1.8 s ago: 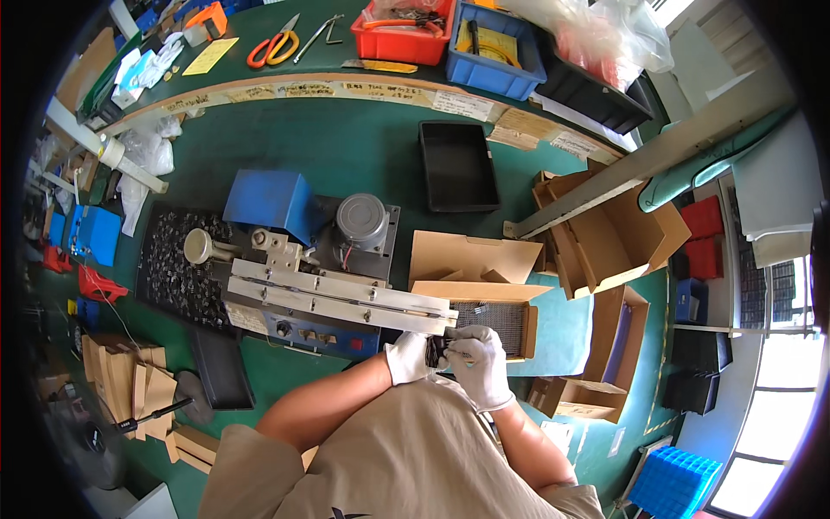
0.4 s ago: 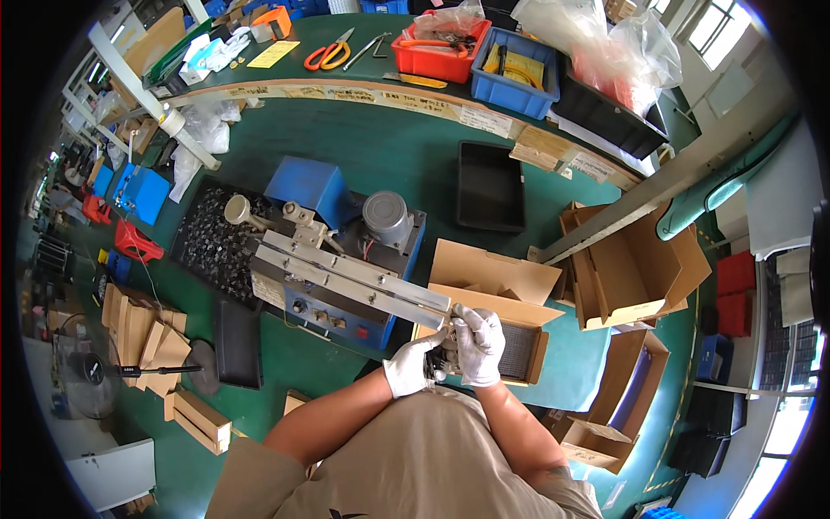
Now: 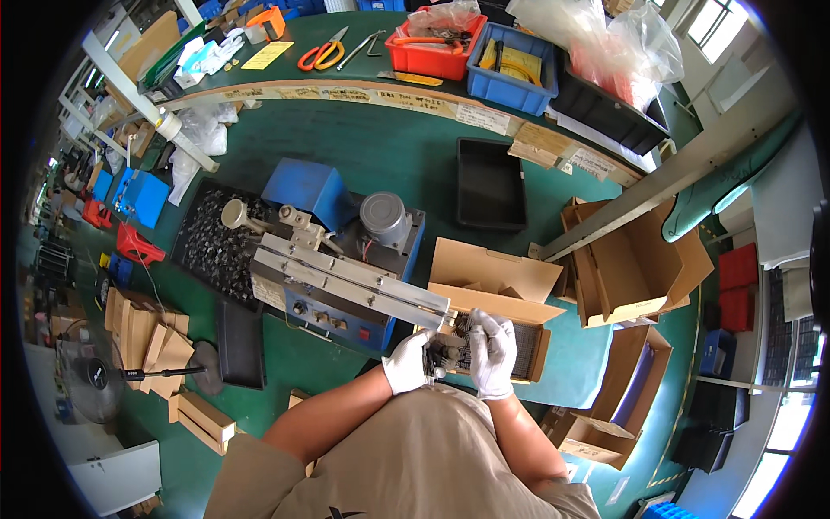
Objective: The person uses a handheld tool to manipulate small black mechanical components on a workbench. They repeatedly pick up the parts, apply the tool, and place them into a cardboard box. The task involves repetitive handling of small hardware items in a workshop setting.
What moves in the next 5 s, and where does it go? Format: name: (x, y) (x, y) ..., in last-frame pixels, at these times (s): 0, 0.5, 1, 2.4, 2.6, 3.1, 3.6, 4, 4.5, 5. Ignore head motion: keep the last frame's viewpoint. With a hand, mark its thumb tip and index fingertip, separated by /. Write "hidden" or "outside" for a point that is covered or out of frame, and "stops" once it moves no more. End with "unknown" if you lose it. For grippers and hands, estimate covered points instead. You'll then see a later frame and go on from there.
left hand: (432, 328)/(450, 335) (449, 323)/(466, 335) (440, 323)/(458, 337) (437, 326)/(459, 338) (438, 325)/(462, 336) (452, 335)/(466, 347) (458, 336)/(467, 349) (444, 326)/(461, 339) (444, 322)/(465, 336) (452, 330)/(464, 346)
right hand: (472, 332)/(477, 312) (463, 342)/(463, 337) (462, 321)/(459, 310) (456, 319)/(456, 311) (457, 344)/(459, 328) (465, 340)/(462, 334) (467, 332)/(468, 329) (473, 325)/(472, 320) (466, 328)/(468, 314) (467, 341)/(464, 327)

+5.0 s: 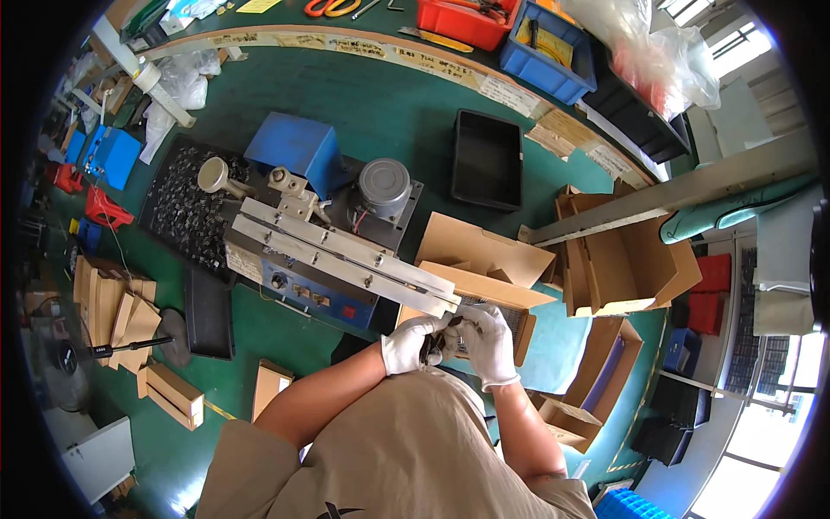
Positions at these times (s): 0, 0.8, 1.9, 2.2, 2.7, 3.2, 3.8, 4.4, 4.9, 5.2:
right hand: (462, 325)/(460, 311) (461, 313)/(461, 290) (477, 317)/(480, 319) (476, 310)/(479, 301) (459, 308)/(465, 299) (452, 341)/(456, 330) (480, 316)/(481, 299) (465, 306)/(459, 290) (452, 335)/(454, 325) (472, 313)/(472, 303)

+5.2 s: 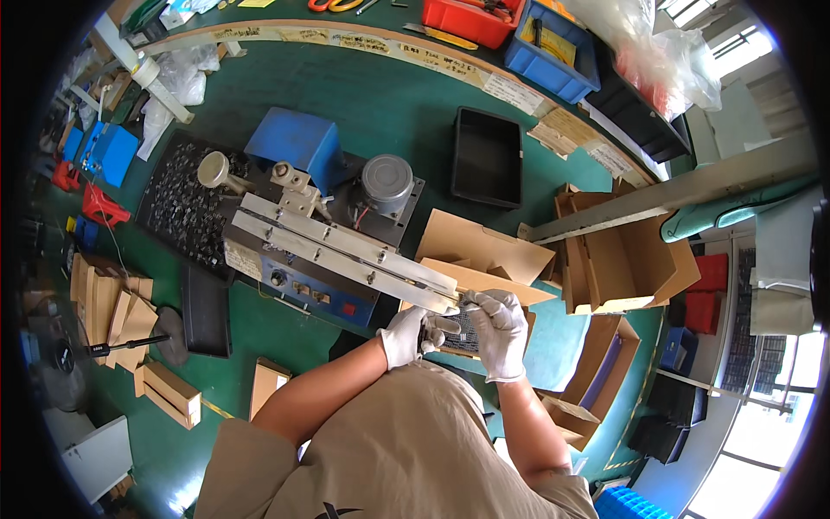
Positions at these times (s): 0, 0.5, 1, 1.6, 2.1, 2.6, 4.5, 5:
bunch of small black components: (428, 333) (423, 330) (433, 335) (435, 339) (429, 340) (421, 333) (416, 330) (411, 336)
right hand: (473, 309)/(474, 300) (458, 307)/(467, 289) (435, 358)/(442, 319) (458, 339)/(453, 319) (461, 318)/(460, 306) (471, 313)/(463, 291) (426, 343)/(435, 324) (412, 348)/(425, 329)

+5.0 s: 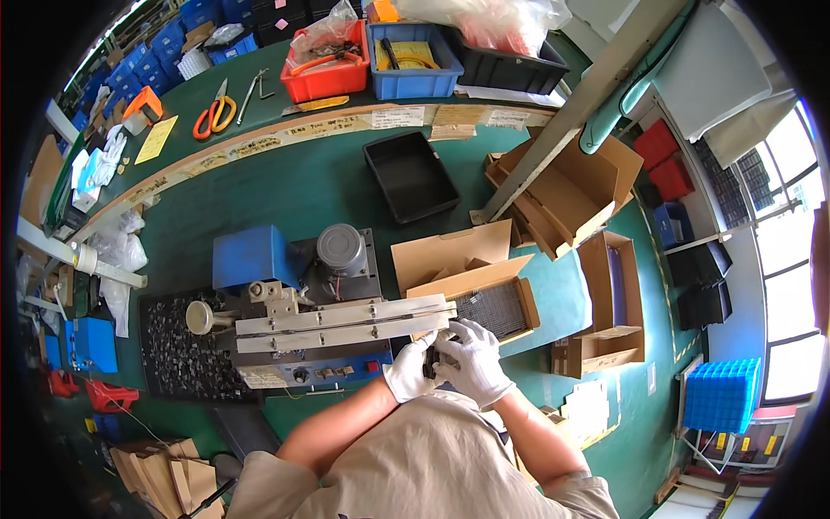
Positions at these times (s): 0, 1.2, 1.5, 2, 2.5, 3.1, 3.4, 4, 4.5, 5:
bunch of small black components: (434, 359) (438, 345) (443, 348) (454, 355) (449, 352) (455, 353) (456, 350) (461, 341) (455, 341) (457, 329)
left hand: (432, 330)/(452, 336) (433, 318)/(448, 326) (438, 313)/(460, 313) (445, 314)/(472, 323) (444, 328)/(457, 324) (452, 318)/(471, 318) (445, 316)/(471, 316) (460, 316)/(470, 328) (458, 318)/(467, 314) (458, 325)/(464, 327)
right hand: (440, 368)/(442, 347) (453, 311)/(452, 302) (462, 330)/(459, 312) (472, 328)/(470, 320) (450, 314)/(448, 302) (464, 356)/(461, 337) (463, 361)/(460, 339) (474, 321)/(471, 319) (476, 296)/(467, 285) (468, 307)/(458, 298)

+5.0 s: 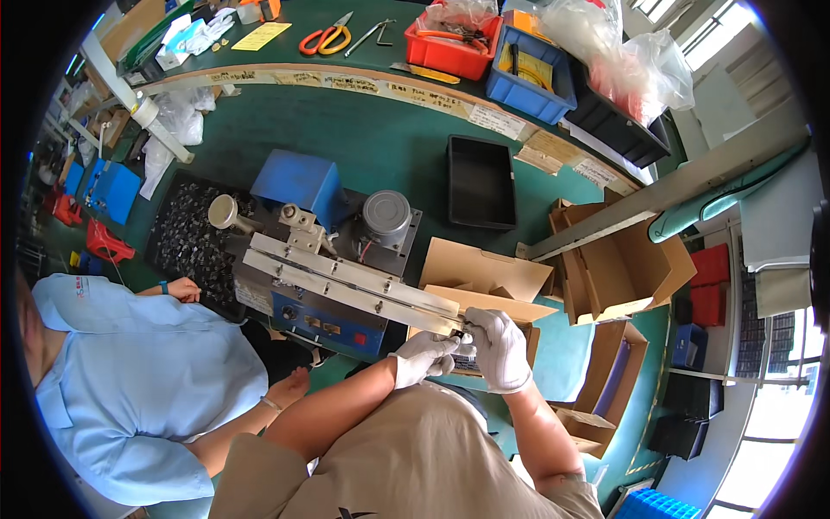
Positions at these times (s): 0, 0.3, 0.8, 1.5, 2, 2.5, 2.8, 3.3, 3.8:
bunch of small black components: (456, 343) (457, 341) (449, 357) (434, 361) hidden hidden hidden hidden hidden
left hand: (460, 339)/(463, 344) (461, 340)/(463, 350) (456, 347)/(465, 361) (448, 334)/(469, 339) (454, 329)/(474, 341) (444, 331)/(458, 341) (433, 334)/(444, 341) (438, 339)/(440, 342) (453, 355)/(444, 330)
right hand: (477, 327)/(473, 314) (473, 327)/(468, 314) (470, 350)/(467, 339) (460, 349)/(465, 339) (438, 370)/(444, 361) (478, 329)/(479, 317) (469, 326)/(471, 318) (491, 321)/(493, 310) (526, 384)/(523, 379)

